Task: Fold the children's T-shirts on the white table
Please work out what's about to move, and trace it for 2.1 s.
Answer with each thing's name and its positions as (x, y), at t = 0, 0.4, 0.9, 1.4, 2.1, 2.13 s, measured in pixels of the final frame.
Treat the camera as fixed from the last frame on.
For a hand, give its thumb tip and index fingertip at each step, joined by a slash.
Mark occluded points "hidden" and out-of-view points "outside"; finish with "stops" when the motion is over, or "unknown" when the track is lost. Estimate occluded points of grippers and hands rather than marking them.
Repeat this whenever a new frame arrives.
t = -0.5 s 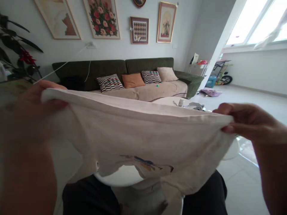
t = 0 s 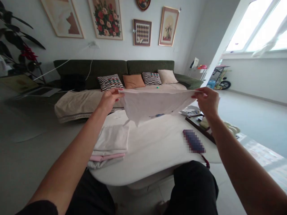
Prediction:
white T-shirt with colorful cartoon print: (155, 104) (158, 132) stops
left hand: (125, 97)/(124, 93) (138, 146)/(141, 146) (151, 150)/(151, 141) (153, 147)/(150, 142) (153, 135)/(150, 128) (153, 135)/(150, 128)
right hand: (197, 95)/(194, 93) (189, 143)/(185, 142) (159, 148)/(157, 141) unknown

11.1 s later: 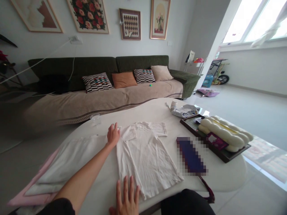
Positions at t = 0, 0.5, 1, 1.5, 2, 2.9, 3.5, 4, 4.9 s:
white T-shirt with colorful cartoon print: (144, 155) (142, 156) (141, 151) (134, 157) (132, 156) (132, 156) (132, 156) (132, 156) (114, 194)
left hand: (120, 131)/(119, 125) (135, 138)/(134, 131) (164, 139)/(162, 135) (131, 131)/(134, 132) (125, 131)/(125, 125) (141, 135)/(141, 129) (137, 173)/(136, 155) (127, 214)/(128, 182) outside
right hand: (116, 207)/(120, 181) (149, 174)/(148, 161) (168, 173)/(167, 169) (154, 189)/(143, 170) (146, 189)/(141, 170) (143, 180)/(139, 162) (140, 180)/(139, 163) outside/(139, 178) (139, 211)/(133, 211)

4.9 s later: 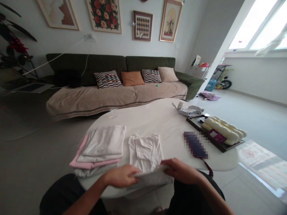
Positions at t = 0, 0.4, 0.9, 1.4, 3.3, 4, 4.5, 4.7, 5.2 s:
white T-shirt with colorful cartoon print: (146, 160) (146, 153) (145, 153) (145, 153) (145, 161) (147, 161) (154, 147) (158, 138) (166, 121)
left hand: (137, 178)/(143, 180) (135, 139)/(135, 139) (144, 143)/(144, 135) (144, 150)/(141, 139) unknown
right hand: (166, 169)/(161, 169) (152, 136)/(154, 137) (149, 140)/(148, 133) (145, 148)/(147, 139) (143, 159)/(146, 148) (143, 158)/(152, 147) (145, 146)/(153, 137) unknown

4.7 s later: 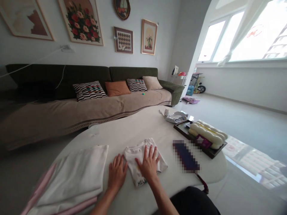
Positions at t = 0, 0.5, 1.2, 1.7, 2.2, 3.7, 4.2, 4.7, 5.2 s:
white T-shirt with colorful cartoon print: (147, 154) (154, 132) (159, 123) stops
white jersey with navy trim and number 7: (76, 173) (76, 173) (76, 173) (76, 173) (76, 173) (69, 210) outside (111, 179) (125, 144)
left hand: (126, 164)/(124, 156) (125, 163)/(123, 155) (126, 164)/(123, 155) (125, 164)/(122, 155) outside outside outside unknown

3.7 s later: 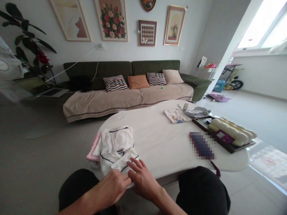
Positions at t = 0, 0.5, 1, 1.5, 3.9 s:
white jersey with navy trim and number 7: (117, 152) (130, 165) (142, 139) (151, 121) (157, 148)
left hand: (124, 187)/(128, 190) (115, 157)/(118, 158) unknown
right hand: (132, 183)/(126, 176) (156, 202)/(154, 202) unknown

